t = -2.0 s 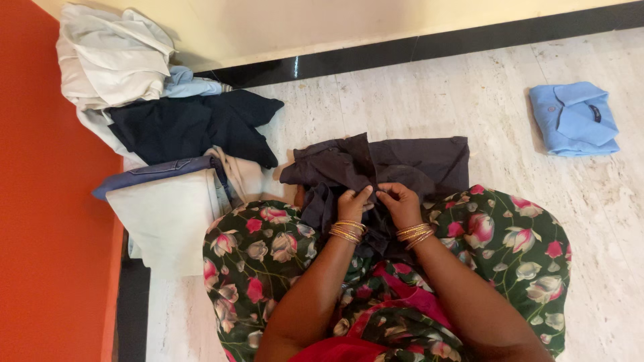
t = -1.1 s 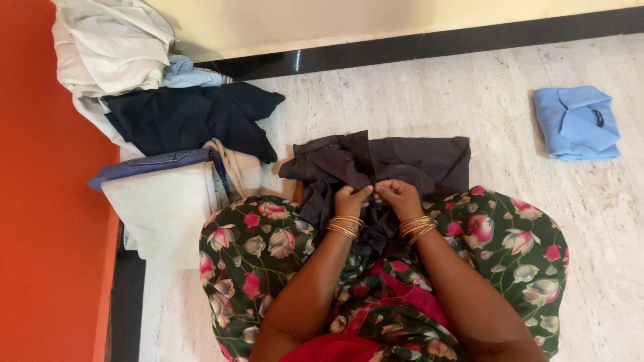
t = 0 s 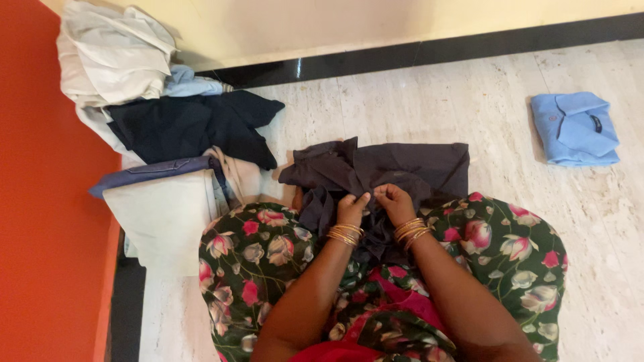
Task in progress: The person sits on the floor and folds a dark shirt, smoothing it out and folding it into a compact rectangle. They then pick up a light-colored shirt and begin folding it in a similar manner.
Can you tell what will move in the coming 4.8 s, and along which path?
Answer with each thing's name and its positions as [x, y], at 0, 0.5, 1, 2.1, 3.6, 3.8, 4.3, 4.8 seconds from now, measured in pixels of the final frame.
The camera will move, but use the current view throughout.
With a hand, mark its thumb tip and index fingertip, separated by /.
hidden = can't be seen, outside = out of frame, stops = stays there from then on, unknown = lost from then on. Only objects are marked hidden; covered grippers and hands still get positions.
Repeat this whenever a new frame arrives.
left hand: [368, 193]/[369, 197] [404, 228]/[400, 223] [371, 190]/[372, 198] [372, 191]/[369, 197] [369, 194]/[369, 198] [368, 196]/[367, 201] [410, 235]/[412, 230] [370, 196]/[364, 170]
right hand: [376, 192]/[374, 191] [382, 195]/[382, 181] [377, 198]/[380, 172] [386, 190]/[378, 189] [374, 201]/[377, 198] [375, 195]/[374, 195] [388, 191]/[394, 176] [388, 189]/[388, 181]

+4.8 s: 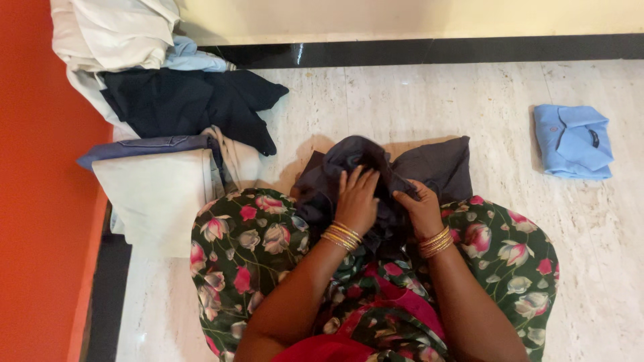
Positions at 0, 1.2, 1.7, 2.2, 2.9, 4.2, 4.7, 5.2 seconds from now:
left hand: [377, 198]/[375, 171] [383, 204]/[379, 200] [377, 198]/[372, 193] [355, 178]/[359, 171] [376, 192]/[371, 194] [373, 198]/[370, 199] [376, 195]/[371, 197] [375, 194]/[372, 198]
right hand: [395, 193]/[395, 185] [413, 185]/[410, 184] [404, 186]/[402, 187] [410, 187]/[412, 183] [384, 201]/[383, 198] [386, 200]/[382, 199] [379, 203]/[383, 200] [380, 204]/[388, 201]

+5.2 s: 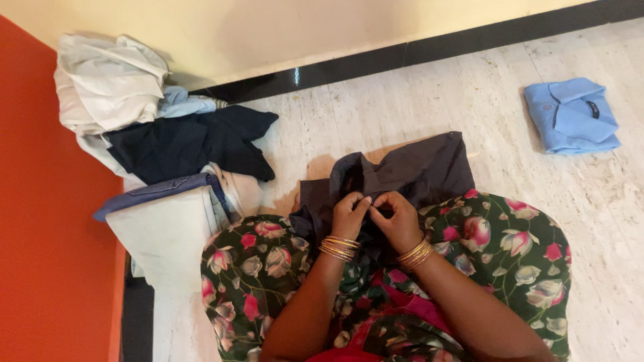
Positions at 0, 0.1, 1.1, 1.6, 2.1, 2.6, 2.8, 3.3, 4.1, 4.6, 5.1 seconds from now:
dark purple-gray shirt: [380, 187] [382, 185] [380, 202] [382, 195] [381, 197] [379, 200] stops
left hand: [368, 199]/[366, 204] [366, 198]/[365, 203] [422, 252]/[411, 247] [394, 229]/[382, 209] [372, 200]/[364, 199] [360, 195]/[355, 191] [365, 200]/[358, 202] [356, 193]/[354, 199] [346, 193]/[346, 190] [349, 191]/[346, 193] [344, 195]/[339, 190]
right hand: [373, 208]/[379, 204] [373, 207]/[378, 204] [411, 187]/[406, 172] [454, 173]/[456, 159] [419, 186]/[414, 170] [407, 186]/[404, 183] [405, 191]/[403, 194] [401, 198]/[394, 189] [416, 181]/[412, 184] [422, 173]/[416, 178] [417, 175]/[410, 176]

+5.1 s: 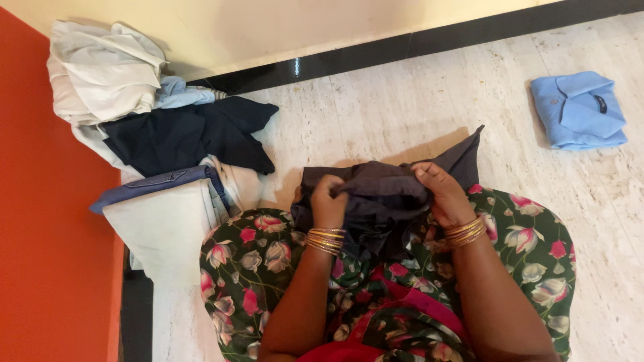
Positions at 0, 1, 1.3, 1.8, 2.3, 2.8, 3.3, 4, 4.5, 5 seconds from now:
dark purple-gray shirt: [380, 198] [382, 199] [381, 197] [382, 193] [381, 194] [374, 203] [344, 190] [349, 195] [346, 207] [313, 191]
left hand: [345, 190]/[341, 185] [372, 199]/[362, 192] [350, 182]/[346, 182] [341, 180]/[337, 177] [395, 223]/[366, 167] [353, 210]/[364, 202] [260, 179]/[255, 168] [264, 186]/[232, 173] [314, 170]/[320, 158] [169, 150]/[181, 145]
right hand: [420, 170]/[413, 171] [423, 171]/[417, 170] [414, 178]/[405, 166] [426, 179]/[416, 160] [389, 195]/[389, 177] [410, 191]/[390, 172] [485, 156]/[488, 151] [451, 161]/[454, 155] [391, 201]/[404, 164] [390, 220]/[401, 201]

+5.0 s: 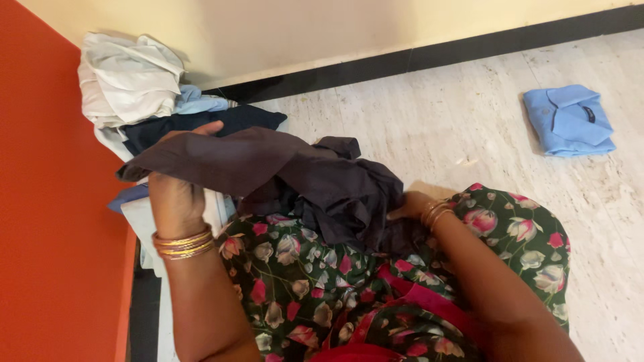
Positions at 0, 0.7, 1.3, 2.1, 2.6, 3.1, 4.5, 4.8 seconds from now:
dark purple-gray shirt: [317, 185] [333, 89] [393, 138] [377, 142] [380, 140] [386, 136] [392, 138] [397, 137]
left hand: [190, 138]/[200, 133] [152, 76]/[159, 60] [330, 167]/[330, 160] [326, 182]/[292, 160] [363, 203]/[354, 162] [354, 214]/[350, 166] [320, 198]/[318, 197] [335, 241]/[332, 212]
right hand: [390, 217]/[400, 199] [560, 50]/[566, 45] [461, 166]/[462, 153] [466, 144]/[466, 136] [501, 161]/[498, 152] [522, 153]/[545, 147] [433, 189]/[438, 193] [459, 185]/[466, 190]

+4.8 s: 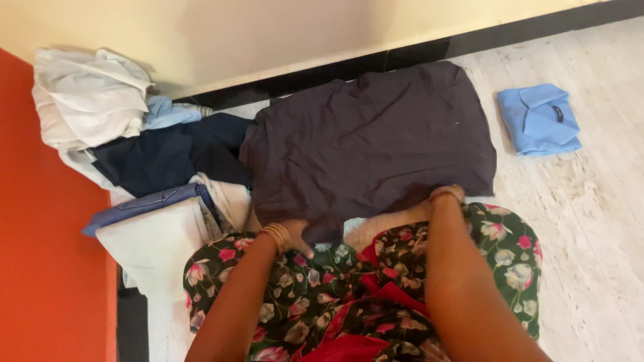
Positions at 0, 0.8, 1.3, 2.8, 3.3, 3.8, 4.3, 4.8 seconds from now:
dark purple-gray shirt: [369, 147] [367, 151] [363, 135] [362, 141] [366, 138] [370, 144] [371, 147] [376, 151]
left hand: [311, 255]/[308, 225] [305, 261]/[311, 252] [279, 162]/[268, 149] [356, 251]/[342, 244] [364, 226]/[354, 224] [297, 212]/[283, 193] [287, 190]/[269, 188] [282, 179]/[277, 176]
right hand: [432, 190]/[440, 194] [480, 185]/[486, 182] [483, 144]/[492, 141] [358, 201]/[364, 173] [378, 213]/[374, 185] [400, 187]/[403, 179] [388, 161]/[391, 160] [325, 169]/[333, 160]

